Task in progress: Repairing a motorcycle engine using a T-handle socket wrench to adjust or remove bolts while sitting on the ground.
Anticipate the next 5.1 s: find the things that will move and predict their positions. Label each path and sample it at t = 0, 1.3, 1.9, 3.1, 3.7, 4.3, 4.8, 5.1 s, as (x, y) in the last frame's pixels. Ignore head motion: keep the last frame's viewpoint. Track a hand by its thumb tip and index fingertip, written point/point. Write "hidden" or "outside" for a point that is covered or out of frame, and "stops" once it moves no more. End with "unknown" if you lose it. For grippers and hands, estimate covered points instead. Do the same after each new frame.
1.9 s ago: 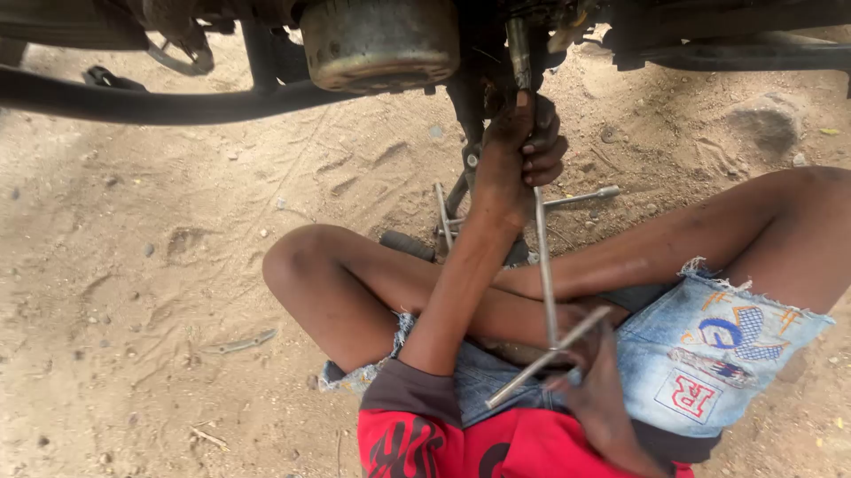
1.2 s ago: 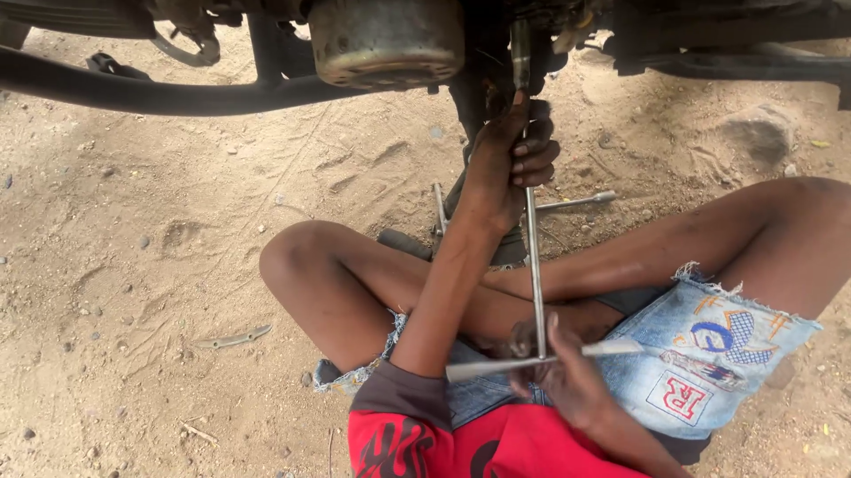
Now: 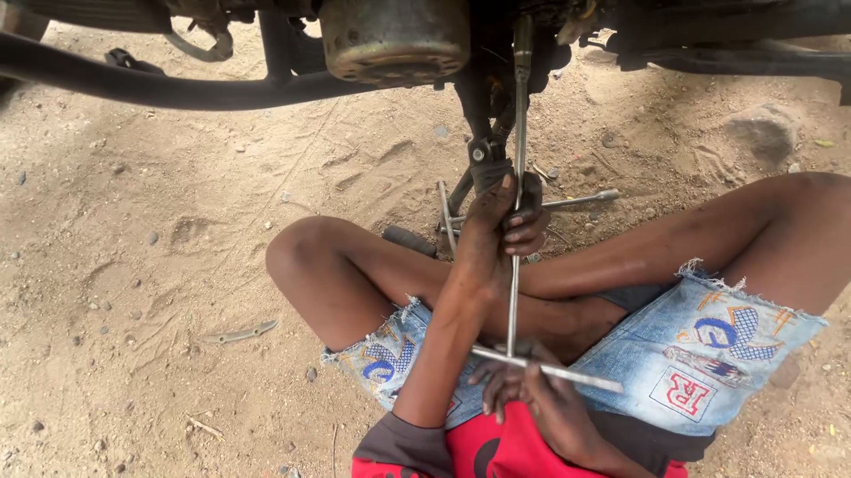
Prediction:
long steel T-handle socket wrench: (517, 206) (519, 207) (514, 207) (534, 212) (523, 212) (519, 215) (524, 215) (518, 205)
left hand: (507, 177)/(529, 200) (530, 308)/(532, 334) (522, 301)/(528, 329) (549, 339)/(551, 342) (530, 335)/(523, 338) (495, 331)/(507, 291) (519, 304)/(514, 310) (517, 295)/(532, 292)
right hand: (532, 375)/(503, 364) (567, 361)/(526, 359) (583, 402)/(551, 382) (526, 347)/(523, 369) (568, 369)/(676, 339) (496, 387)/(531, 335) (518, 351)/(513, 339) (538, 312)/(513, 318)

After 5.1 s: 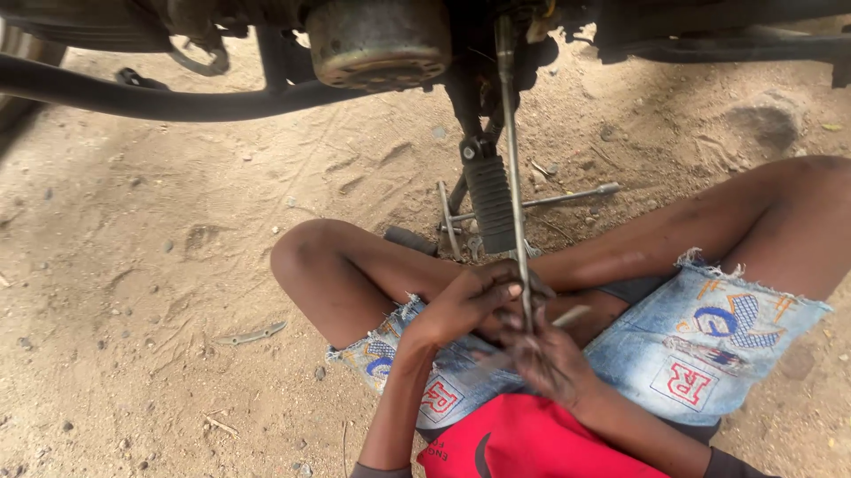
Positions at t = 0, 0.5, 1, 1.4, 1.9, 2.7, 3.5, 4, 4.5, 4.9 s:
long steel T-handle socket wrench: (516, 199) (516, 201) (525, 200) (524, 217) (525, 212) (531, 207) (528, 204) (527, 202) stops
left hand: (516, 287)/(531, 285) (514, 285)/(523, 293) (523, 287)/(520, 289) (531, 291)/(534, 286) (531, 286)/(523, 287) (536, 280)/(538, 275) (535, 280)/(540, 274) (534, 281)/(537, 274) (535, 275)/(539, 272) (533, 260)/(539, 272)
right hand: (540, 306)/(516, 312) (535, 382)/(537, 330) (540, 333)/(514, 340) (541, 336)/(516, 346) (522, 343)/(513, 340) (518, 341)/(520, 325) (518, 339)/(521, 327) (528, 339)/(522, 343) (526, 329)/(532, 325) (517, 326)/(538, 311)

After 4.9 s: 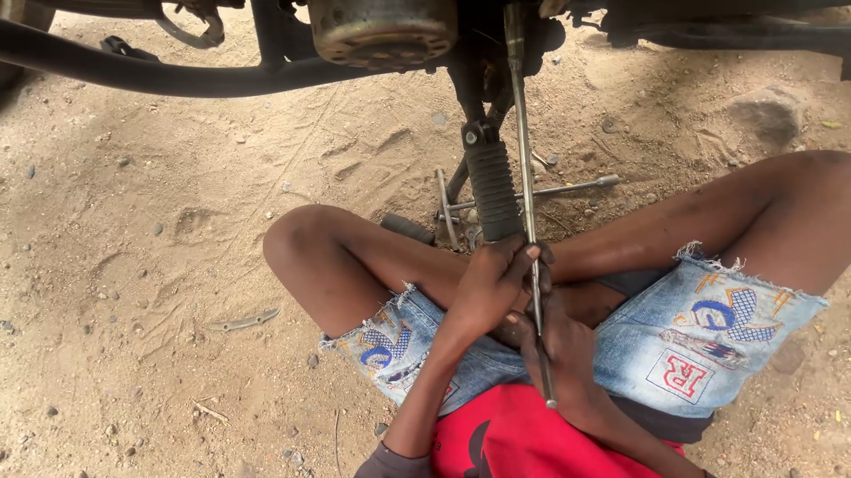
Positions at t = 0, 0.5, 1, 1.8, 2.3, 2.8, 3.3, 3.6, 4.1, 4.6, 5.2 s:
left hand: (538, 247)/(543, 260) (538, 237)/(536, 247) (538, 242)/(536, 252) (534, 242)/(530, 252) (536, 243)/(532, 253) (536, 242)/(534, 256) (516, 284)/(524, 274) (534, 284)/(535, 285) (549, 287)/(540, 292) (498, 306)/(510, 277) (540, 302)/(550, 281)
right hand: (518, 315)/(540, 300) (522, 308)/(539, 307) (519, 313)/(533, 292) (522, 308)/(529, 298) (520, 310)/(527, 294) (523, 315)/(523, 288) (548, 299)/(521, 322) (541, 336)/(486, 335) (539, 349)/(558, 333) (538, 331)/(512, 335) (536, 317)/(535, 331)

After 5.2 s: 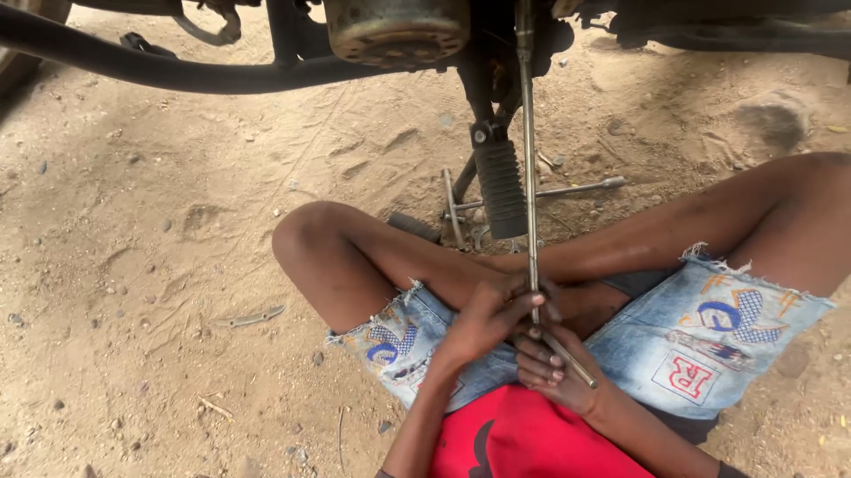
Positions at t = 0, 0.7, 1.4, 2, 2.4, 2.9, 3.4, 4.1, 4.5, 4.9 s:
long steel T-handle socket wrench: (531, 183) (530, 186) (540, 190) (534, 195) (538, 192) (539, 198) (533, 193) (529, 199) (527, 202) (537, 195)
left hand: (543, 309)/(553, 288) (538, 302)/(526, 298) (548, 339)/(532, 311) (554, 345)/(532, 317) (529, 324)/(538, 298) (542, 303)/(545, 293) (533, 301)/(532, 293) (530, 297)/(531, 294) (528, 300)/(536, 287) (535, 297)/(548, 277)
right hand: (539, 325)/(538, 338) (580, 322)/(536, 334) (536, 328)/(537, 361) (598, 376)/(586, 359) (554, 312)/(536, 335) (566, 336)/(535, 316) (570, 344)/(521, 357) (526, 404)/(542, 331) (561, 370)/(509, 348) (551, 324)/(542, 346)

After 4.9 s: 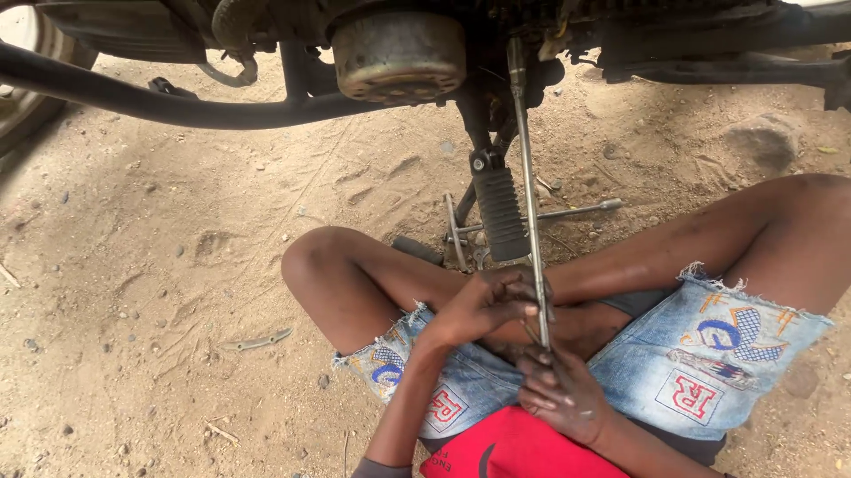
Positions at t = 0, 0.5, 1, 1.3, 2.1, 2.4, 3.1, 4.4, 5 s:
long steel T-handle socket wrench: (531, 212) (525, 219) (527, 219) (531, 231) (548, 226) (555, 223) (552, 218) (557, 214) (565, 223)
left hand: (531, 312)/(543, 292) (532, 310)/(533, 303) (538, 317)/(539, 303) (534, 321)/(532, 312) (551, 288)/(558, 286) (559, 277)/(553, 278) (559, 267)/(555, 271) (542, 287)/(542, 259) (575, 309)/(573, 307)
right hand: (549, 338)/(540, 360) (518, 405)/(539, 358) (579, 379)/(551, 387) (559, 376)/(532, 361) (552, 357)/(540, 358) (560, 350)/(546, 350) (559, 343)/(547, 344) (577, 322)/(560, 342) (598, 332)/(530, 346)

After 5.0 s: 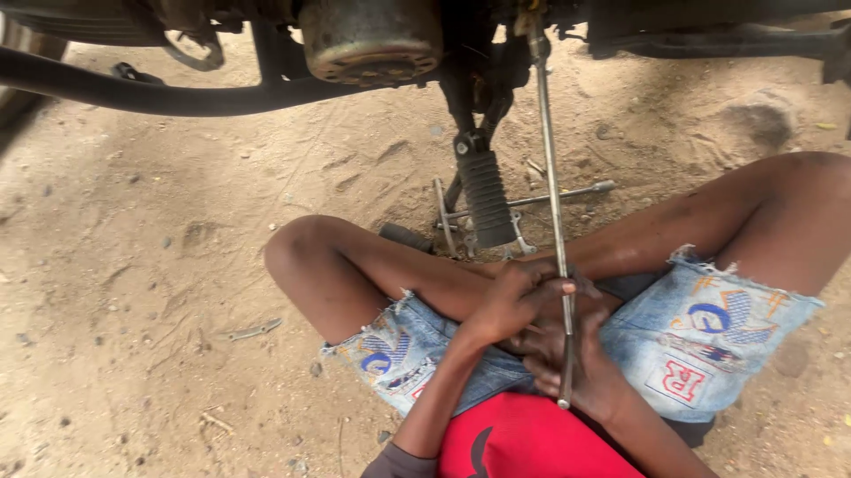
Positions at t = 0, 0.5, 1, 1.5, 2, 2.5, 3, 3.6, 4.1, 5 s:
left hand: (566, 287)/(564, 284) (564, 287)/(570, 279) (558, 280)/(561, 275) (549, 273)/(547, 273) (554, 289)/(560, 277) (560, 276)/(560, 275) (547, 276)/(539, 266) (557, 278)/(559, 271) (557, 277)/(550, 274) (548, 286)/(548, 274)
right hand: (590, 309)/(522, 325) (573, 340)/(557, 327) (561, 318)/(570, 343) (575, 407)/(554, 334) (595, 312)/(566, 326) (543, 364)/(573, 324) (566, 324)/(543, 328) (566, 331)/(551, 311) (550, 339)/(562, 315) (586, 336)/(563, 315)

